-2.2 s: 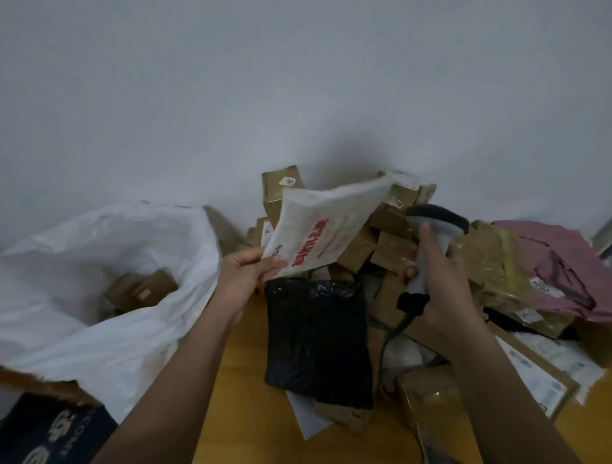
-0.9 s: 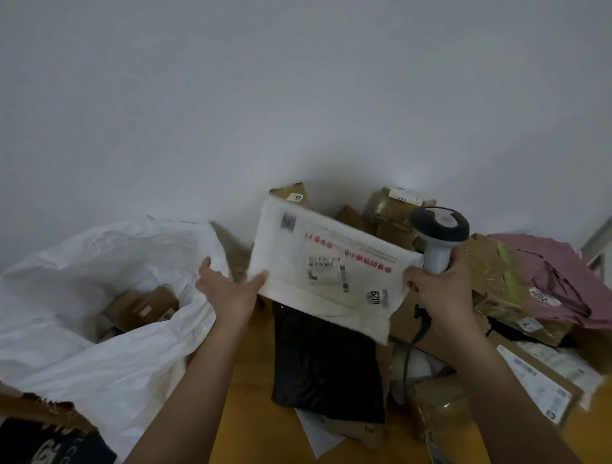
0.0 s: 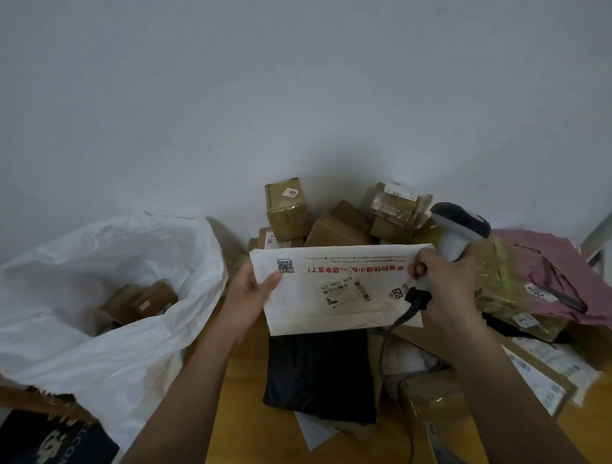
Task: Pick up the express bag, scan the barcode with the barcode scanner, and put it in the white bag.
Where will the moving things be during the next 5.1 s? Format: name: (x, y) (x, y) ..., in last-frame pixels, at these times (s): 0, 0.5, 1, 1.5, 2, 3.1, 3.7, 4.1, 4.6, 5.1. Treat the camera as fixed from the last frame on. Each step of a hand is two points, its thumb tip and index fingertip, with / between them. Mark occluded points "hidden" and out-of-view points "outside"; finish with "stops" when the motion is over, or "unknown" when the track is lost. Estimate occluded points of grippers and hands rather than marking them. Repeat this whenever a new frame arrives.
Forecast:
gray barcode scanner: (453, 239) (433, 244) (392, 245) (417, 233) (408, 229) (287, 258) (355, 277) (396, 280) (383, 260) (381, 247)
white padded mailer with red print: (339, 287) (303, 279) (286, 270) (285, 273) (285, 275) (134, 283) (167, 294) stops
black plastic mailer: (320, 373) (320, 373) (320, 373) (320, 373) (320, 373) (320, 373) (316, 351) (324, 359) (303, 298) (279, 280)
left hand: (281, 276)/(275, 258) (250, 275)/(246, 257) (235, 267)/(230, 252) (236, 266)/(230, 250) (231, 268)/(225, 253) (118, 298)/(81, 304) (280, 336)/(272, 326) (298, 347)/(281, 344) (259, 324)/(263, 308) (256, 270)/(253, 281)
right hand: (417, 260)/(435, 246) (406, 245)/(415, 248) (383, 242)/(380, 246) (423, 227)/(394, 224) (417, 228)/(389, 228) (278, 248)/(275, 252) (348, 262)/(345, 266) (389, 270)/(383, 271) (363, 256)/(375, 254) (361, 266)/(380, 238)

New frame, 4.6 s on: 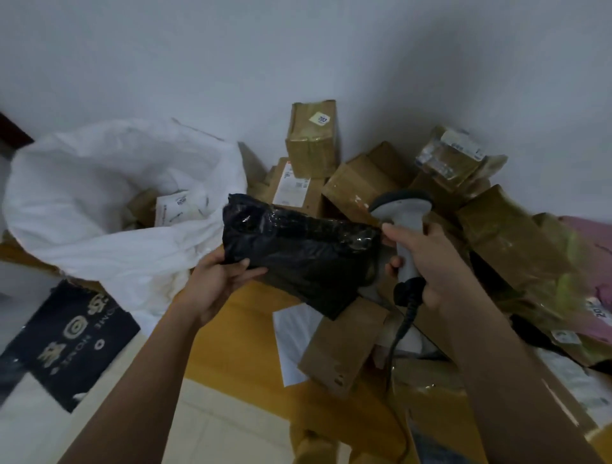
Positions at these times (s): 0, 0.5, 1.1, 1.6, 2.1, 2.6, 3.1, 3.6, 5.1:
gray barcode scanner: (406, 232) (408, 218) (410, 212) (411, 204) (379, 201) (437, 190) (402, 190) (419, 178) (325, 212)
black plastic mailer: (301, 251) (272, 229) (286, 238) (326, 244) (344, 273) (300, 170) (260, 157) (256, 149) (154, 206)
left hand: (247, 268)/(256, 251) (243, 212)/(238, 224) (248, 216)/(197, 136) (250, 239)/(244, 204) (325, 241)/(335, 169) (252, 197)/(254, 196) (252, 222)/(247, 203) (251, 225)/(247, 217) (192, 228)/(174, 215)
right hand: (381, 223)/(400, 222) (373, 235)/(411, 204) (373, 208)/(412, 200) (378, 239)/(421, 202) (372, 243)/(388, 186) (402, 208)/(435, 179) (413, 159)/(371, 169) (449, 131)/(379, 144) (321, 178)/(306, 189)

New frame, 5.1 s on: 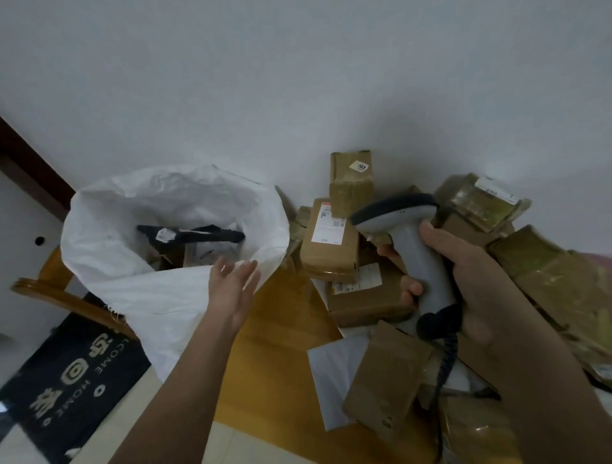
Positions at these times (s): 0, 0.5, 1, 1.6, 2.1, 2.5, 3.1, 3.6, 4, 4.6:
gray barcode scanner: (411, 249) (469, 284) (490, 292) (457, 260) (433, 255) (435, 235) (469, 236) (449, 236) (399, 250) (423, 277)
flat cardboard box with pink sticker: (387, 379) (387, 379) (386, 369) (371, 271) (367, 253) (332, 264) (320, 269) (311, 268) (249, 257) hidden
left hand: (251, 264)/(230, 252) (381, 362)/(358, 338) (409, 398)/(361, 340) (348, 265)/(374, 262) (356, 252)/(355, 249) (325, 277)/(323, 273) (313, 288)/(309, 282) (303, 282)/(301, 282) (259, 281)/(253, 275) (293, 288)/(296, 286)
right hand: (412, 220)/(387, 229) (459, 263)/(450, 270) (478, 276)/(471, 281) (437, 261)/(444, 251) (404, 265)/(430, 243) (429, 217)/(423, 224) (487, 210)/(433, 212) (464, 210)/(411, 212) (380, 230)/(377, 230) (407, 259)/(407, 254)

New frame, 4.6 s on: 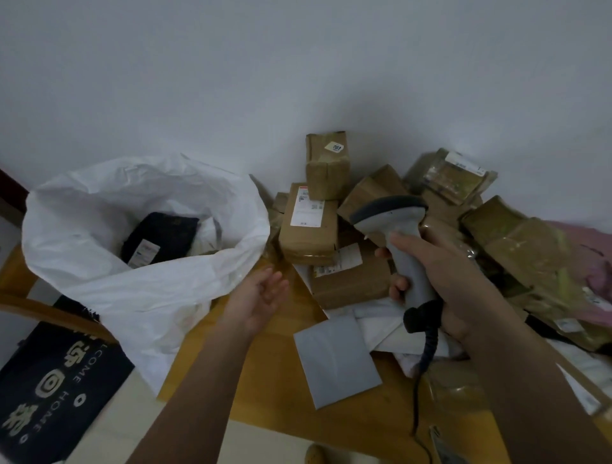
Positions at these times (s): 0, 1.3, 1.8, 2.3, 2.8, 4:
gray barcode scanner: (402, 247) (559, 293) (517, 283) (543, 268) (564, 262) outside
taped cardboard box with blue-marked label: (459, 386) (442, 408) (377, 309) (407, 262) (419, 310) (345, 275)
left hand: (275, 272)/(277, 270) (434, 368)/(413, 400) (385, 340)/(371, 326) (466, 344)/(405, 282) (462, 373)/(421, 326) (400, 310)/(380, 313)
right hand: (385, 230)/(385, 226) (546, 280)/(530, 277) (501, 276)/(499, 264) (515, 261)/(517, 248) (545, 296)/(525, 248) outside

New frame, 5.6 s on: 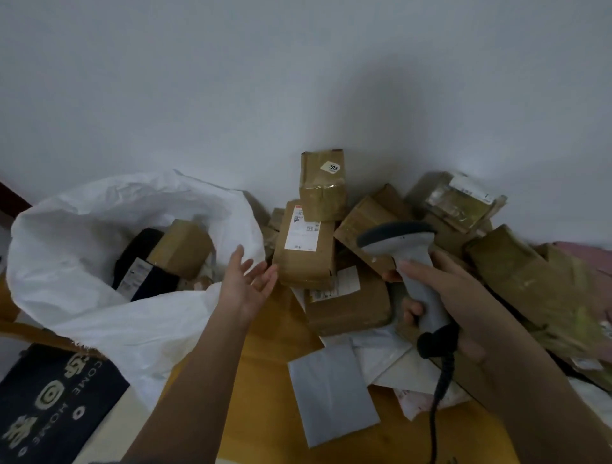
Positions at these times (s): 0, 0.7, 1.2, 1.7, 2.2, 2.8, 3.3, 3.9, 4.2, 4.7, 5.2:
gray barcode scanner: (414, 273) (424, 218) (437, 221) (450, 228) (461, 243) (435, 263) (455, 250) (490, 242) (511, 236) (504, 231) (455, 227)
small cardboard box with 203 sticker: (323, 185) (324, 175) (316, 184) (343, 223) (352, 281) (358, 295) (373, 239) (316, 243) (313, 242) (307, 241) (297, 243)
left hand: (247, 247)/(258, 258) (354, 190)/(301, 169) (321, 188)/(283, 194) (318, 221)/(323, 224) (333, 233)/(317, 214) (355, 231)/(345, 225) (367, 282)/(349, 261) (321, 264)/(286, 254) (316, 259)/(284, 253) (310, 257)/(279, 255) (295, 257)/(283, 261)
right hand: (396, 259)/(394, 250) (411, 210)/(412, 206) (422, 213)/(426, 209) (433, 214)/(442, 213) (435, 245)/(448, 224) (420, 296)/(415, 261) (429, 246)/(435, 244) (500, 223)/(451, 229) (536, 223)/(467, 218) (524, 214)/(460, 217) (455, 204)/(429, 212)

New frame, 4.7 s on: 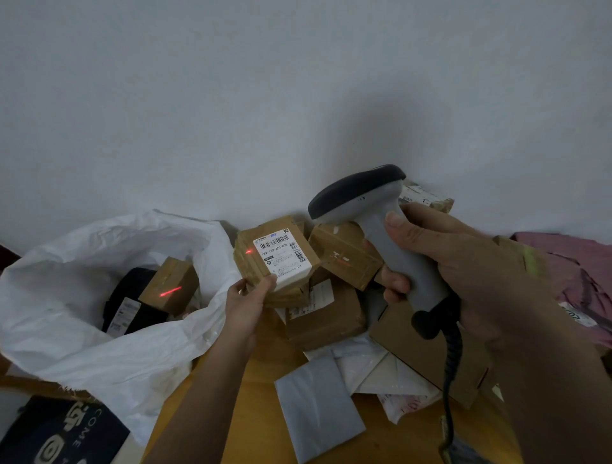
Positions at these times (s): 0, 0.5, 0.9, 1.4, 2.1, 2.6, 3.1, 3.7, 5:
gray barcode scanner: (384, 232) (363, 232) (337, 242) (319, 246) (354, 235) (353, 238) (330, 239) (313, 256) (337, 224)
small cardboard box with 203 sticker: (276, 260) (268, 263) (173, 270) (179, 296) stops
cardboard box with red-marked label: (276, 249) (276, 249) (276, 249) (276, 249) (276, 251) (283, 253) (282, 248) (280, 261) (246, 252)
left hand: (272, 275)/(248, 277) (260, 276)/(253, 282) (169, 271)/(178, 282) (205, 293)/(212, 295) (270, 277)/(267, 292) (284, 282)/(284, 288) (281, 281)/(281, 287) (271, 287)/(277, 292) (251, 284)/(231, 280)
right hand: (385, 217)/(359, 224) (356, 214)/(345, 222) (323, 233)/(318, 232) (301, 239)/(303, 237) (339, 231)/(339, 227) (339, 234)/(340, 233) (320, 252)/(328, 233) (304, 272)/(312, 252) (331, 208)/(316, 211)

